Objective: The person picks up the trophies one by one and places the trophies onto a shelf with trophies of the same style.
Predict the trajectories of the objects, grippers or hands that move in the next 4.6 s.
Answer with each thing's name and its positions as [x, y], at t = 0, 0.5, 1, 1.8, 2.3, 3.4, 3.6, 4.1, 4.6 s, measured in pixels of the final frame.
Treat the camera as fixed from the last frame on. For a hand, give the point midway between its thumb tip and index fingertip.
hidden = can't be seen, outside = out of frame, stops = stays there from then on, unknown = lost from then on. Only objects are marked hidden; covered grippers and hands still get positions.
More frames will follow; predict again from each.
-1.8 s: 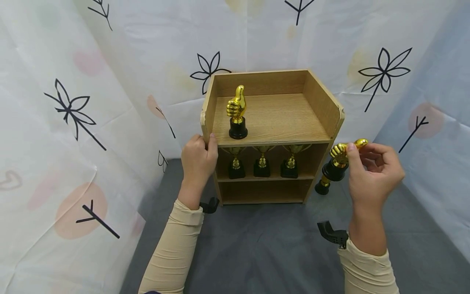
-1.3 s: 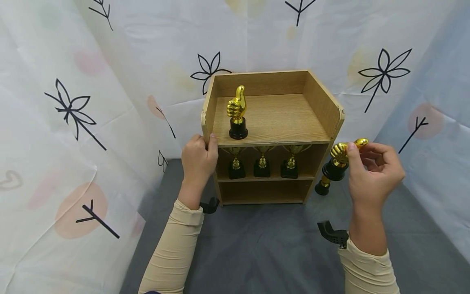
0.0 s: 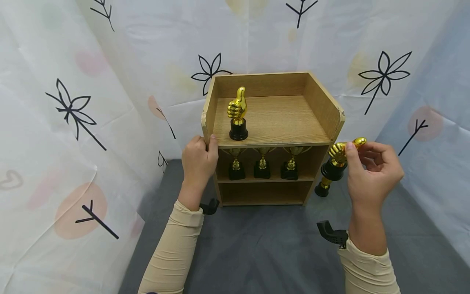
gold thumbs-up trophy with black base: [339, 158] [337, 156] [335, 155] [334, 152] [334, 151] [332, 143] [330, 142] [327, 137] [323, 133]
right hand: [356, 146] [355, 145] [354, 143] [352, 140] [352, 138] [348, 130] [347, 129] [345, 123] [340, 119]

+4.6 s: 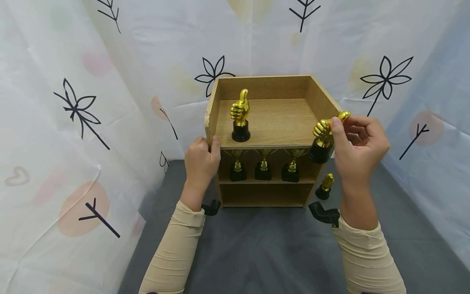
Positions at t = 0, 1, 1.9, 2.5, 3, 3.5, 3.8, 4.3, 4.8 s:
gold thumbs-up trophy with black base: [325, 136] [316, 127] [304, 116] [293, 112] [280, 112] [275, 113] [271, 114] [267, 114] [265, 116]
right hand: [341, 121] [332, 110] [317, 99] [303, 94] [289, 94] [283, 95] [280, 96] [275, 97] [271, 99]

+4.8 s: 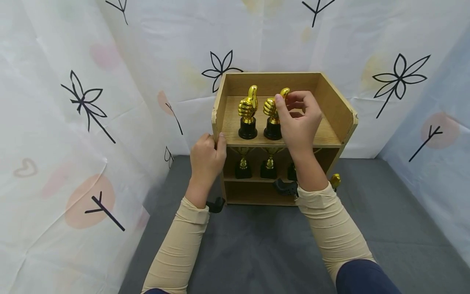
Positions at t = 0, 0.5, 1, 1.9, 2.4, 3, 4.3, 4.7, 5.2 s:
right hand: [281, 96] [281, 96] [280, 96] [280, 98] [280, 99] [282, 101] [281, 106] [281, 108] [280, 114]

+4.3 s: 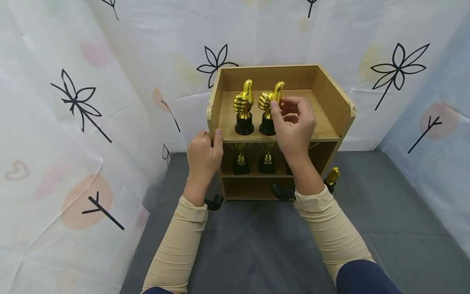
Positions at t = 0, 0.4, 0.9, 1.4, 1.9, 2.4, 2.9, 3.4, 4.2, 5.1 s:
right hand: [277, 101] [277, 103] [276, 109] [277, 113] [281, 117] [285, 121] [290, 127] [296, 132] [307, 141] [317, 154]

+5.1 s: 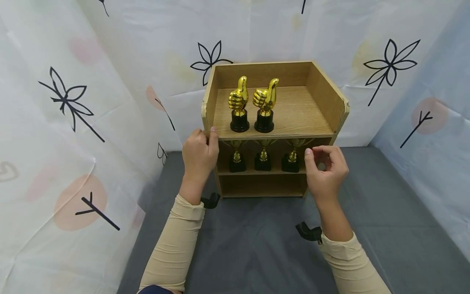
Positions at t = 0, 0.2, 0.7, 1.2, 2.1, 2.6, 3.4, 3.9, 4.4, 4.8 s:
right hand: [312, 150] [314, 153] [319, 159] [324, 162] [336, 165] [340, 166] [338, 167] [337, 168] [332, 166] [333, 166]

